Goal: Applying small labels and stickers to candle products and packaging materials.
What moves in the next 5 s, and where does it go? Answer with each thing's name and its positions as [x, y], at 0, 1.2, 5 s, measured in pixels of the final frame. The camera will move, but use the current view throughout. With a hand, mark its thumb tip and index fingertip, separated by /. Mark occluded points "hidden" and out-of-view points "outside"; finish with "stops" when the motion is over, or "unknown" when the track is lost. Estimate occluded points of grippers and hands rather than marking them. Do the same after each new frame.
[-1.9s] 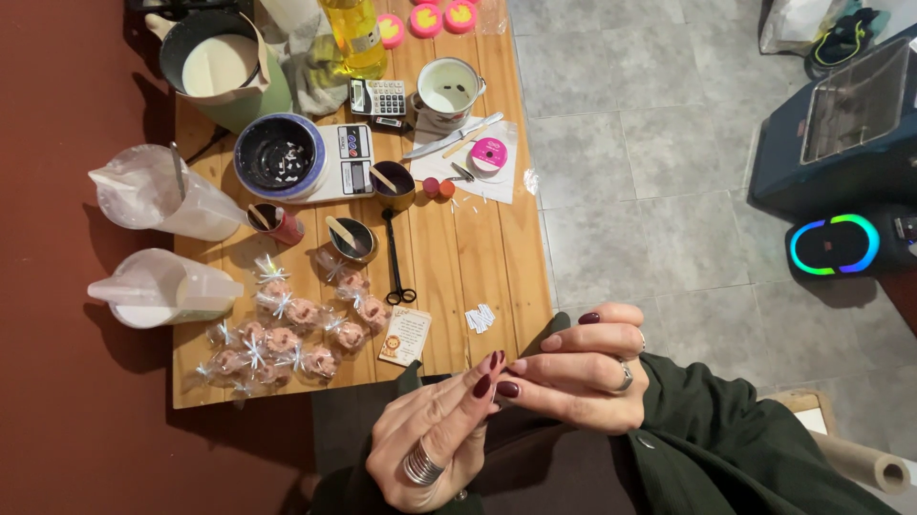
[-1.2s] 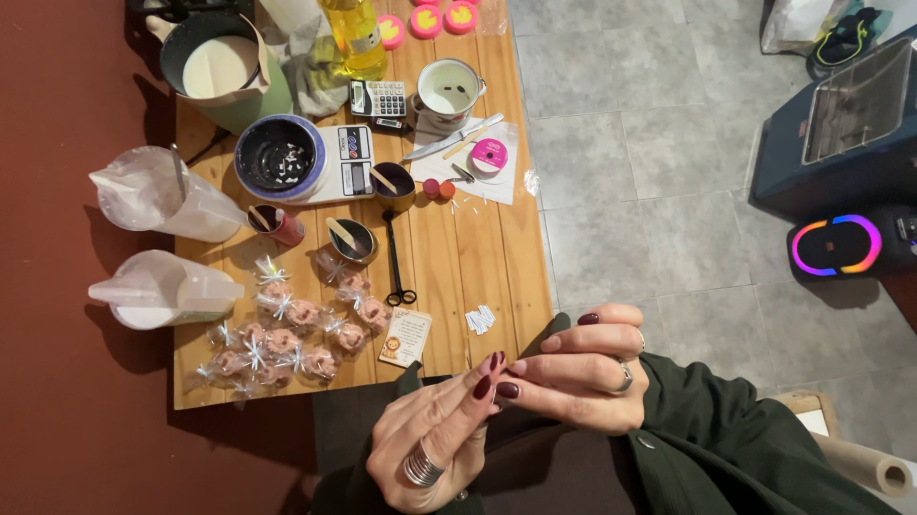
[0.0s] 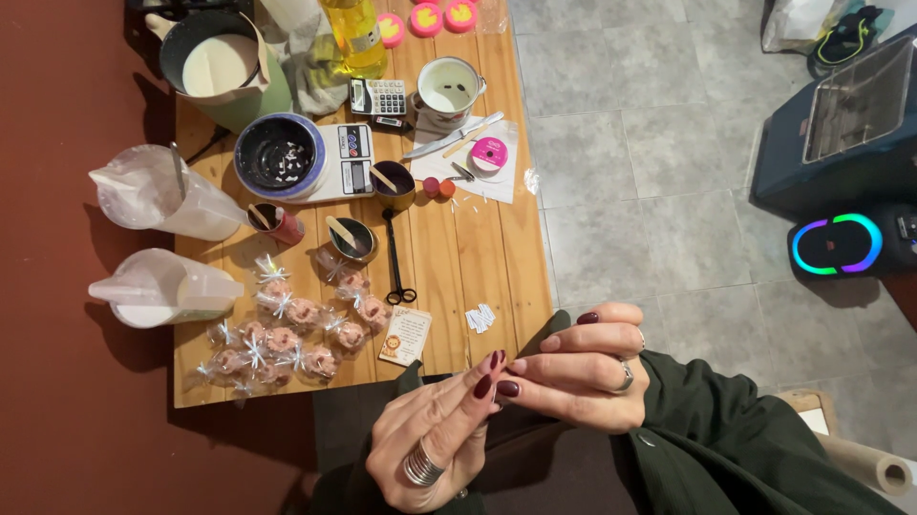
right hand: [500, 388]/[501, 385] [502, 392]/[507, 377] [333, 105]/[347, 120]

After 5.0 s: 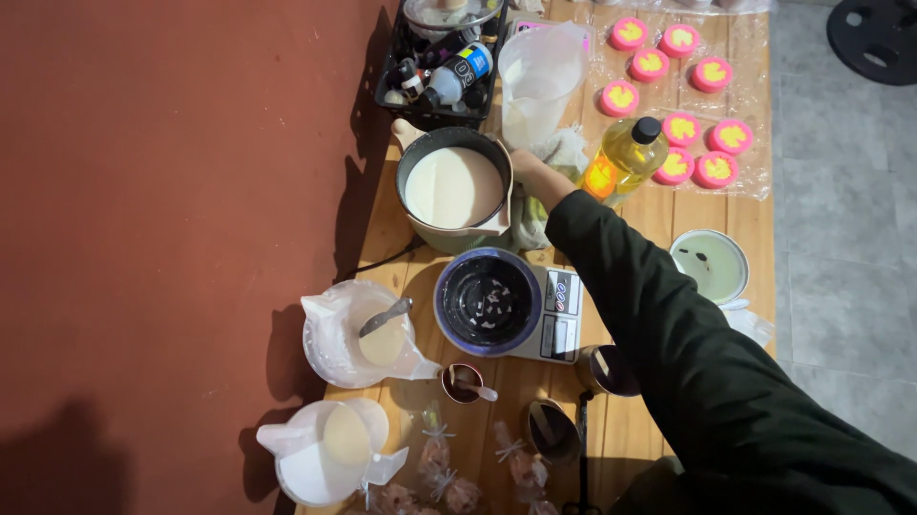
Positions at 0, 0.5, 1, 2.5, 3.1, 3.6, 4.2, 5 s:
right hand: [486, 155]/[495, 174] [514, 175]/[524, 202] [708, 378]/[671, 376] outside outside outside outside outside

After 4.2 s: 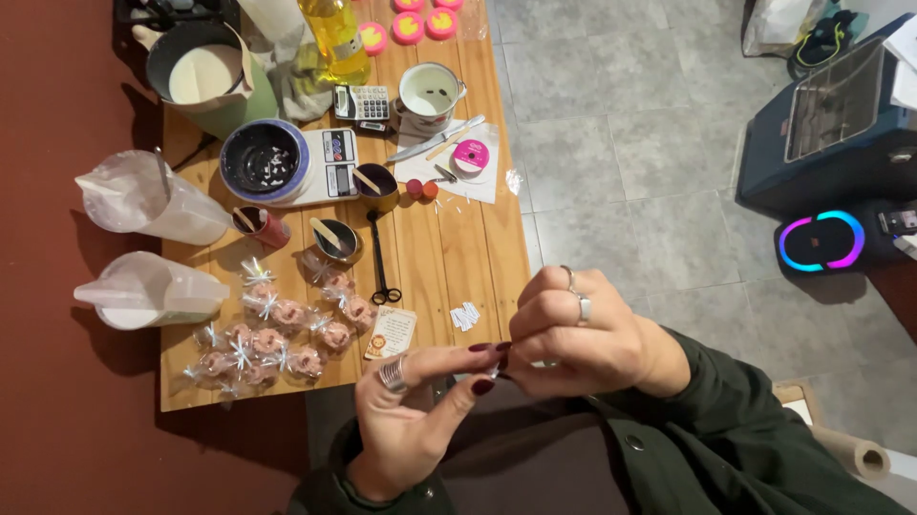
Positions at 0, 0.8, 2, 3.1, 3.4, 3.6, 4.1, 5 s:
small white printed label: [491, 372] [403, 324] [402, 325] [472, 302] [470, 305] [472, 313] [487, 301] [523, 273]
printed card with lion picture: [390, 333] [390, 333] [390, 333] [391, 349] [397, 347] [409, 327] [430, 325] [430, 283]
white label backing strip: hidden [469, 300] [445, 278] stops
left hand: [483, 379]/[482, 358] [389, 322]/[388, 303] [392, 333]/[388, 317] [402, 373]/[378, 353] [408, 372]/[387, 349] [417, 355]/[395, 330] [441, 356]/[404, 334] [425, 312]/[420, 294]
right hand: [508, 351]/[523, 349] [482, 292]/[488, 290] [415, 327]/[411, 323] [487, 305]/[492, 301] [488, 304]/[491, 301] [489, 307]/[487, 309] [509, 350]/[519, 349] [534, 272]/[535, 270]

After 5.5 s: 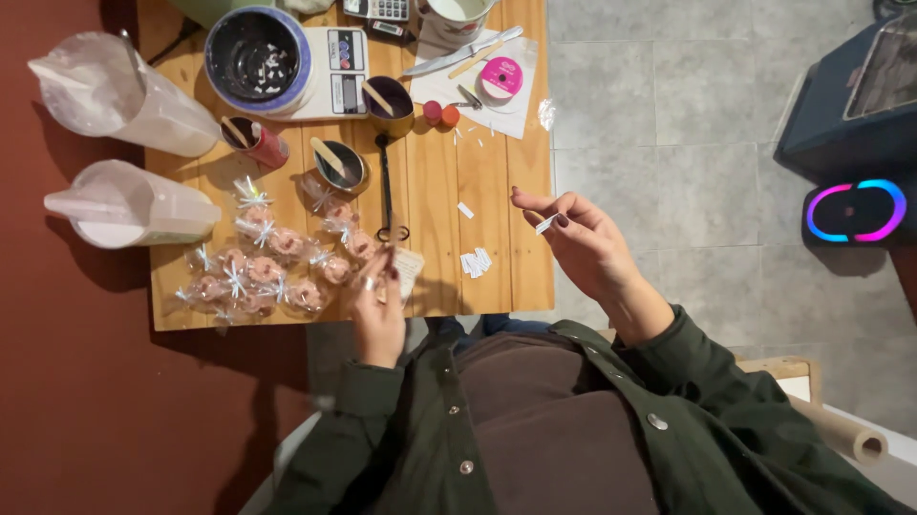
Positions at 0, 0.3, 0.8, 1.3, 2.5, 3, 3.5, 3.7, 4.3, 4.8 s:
small white printed label: [546, 225] [524, 234] [515, 245] [512, 240] [466, 268] [464, 267] [470, 275] [470, 271] hidden hidden
printed card with lion picture: [401, 272] [399, 270] [400, 273] [385, 258] [441, 233] [441, 235] [453, 242] [449, 239] [491, 271] [480, 255]
left hand: [390, 275]/[393, 255] [402, 298]/[394, 284] [403, 299]/[399, 298] [379, 292]/[375, 285] [449, 276]/[454, 259] [449, 276]/[454, 259] [446, 279]/[462, 259] [444, 278]/[461, 258] [469, 294]/[491, 298] [468, 293]/[477, 298]
right hand: [559, 219]/[560, 221] [539, 228]/[540, 230] [531, 240]/[531, 240] [532, 243]/[530, 241] [482, 267]/[482, 267] [478, 271]/[489, 255] [486, 265]/[490, 244] [493, 260]/[490, 255] [507, 272]/[476, 271] [514, 271]/[507, 269]

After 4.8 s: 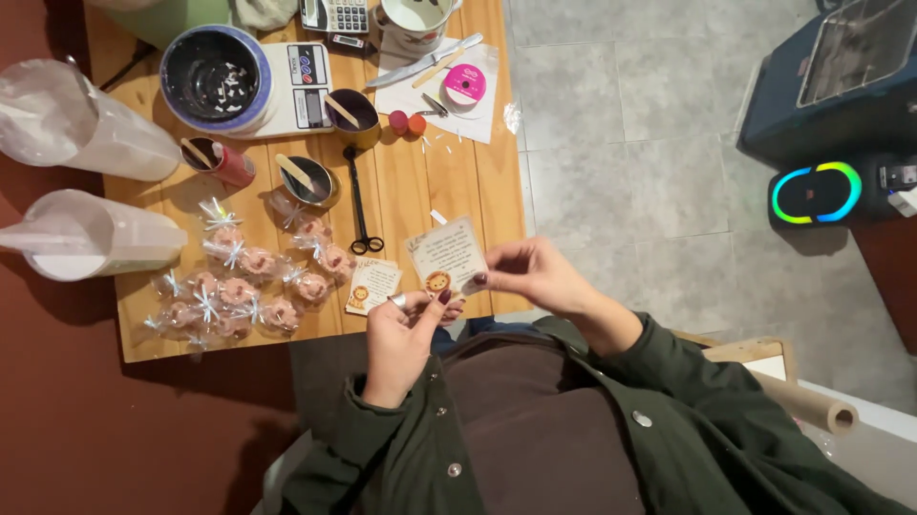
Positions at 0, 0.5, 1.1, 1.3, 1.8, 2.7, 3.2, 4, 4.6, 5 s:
printed card with lion picture: [449, 259] [462, 252] [501, 241] [502, 243] [501, 231] stops
small white printed label: hidden hidden hidden hidden hidden [455, 267] [449, 275] [461, 290] [486, 329] [498, 347]
left hand: [442, 297]/[452, 301] [441, 296]/[446, 292] [369, 308]/[364, 305] [363, 310]/[360, 312] [383, 307]/[377, 316] [415, 293]/[412, 283] [443, 285]/[438, 261] [459, 310]/[452, 300] [466, 350]/[467, 329] [480, 371]/[477, 352]
right hand: [486, 271]/[479, 270] [501, 261]/[497, 260] [523, 255]/[539, 260] [519, 259]/[540, 264] [448, 266]/[449, 249] [460, 266]/[464, 264] [463, 278]/[459, 272] [478, 299]/[473, 294] [494, 330]/[507, 321] [501, 353]/[511, 348]

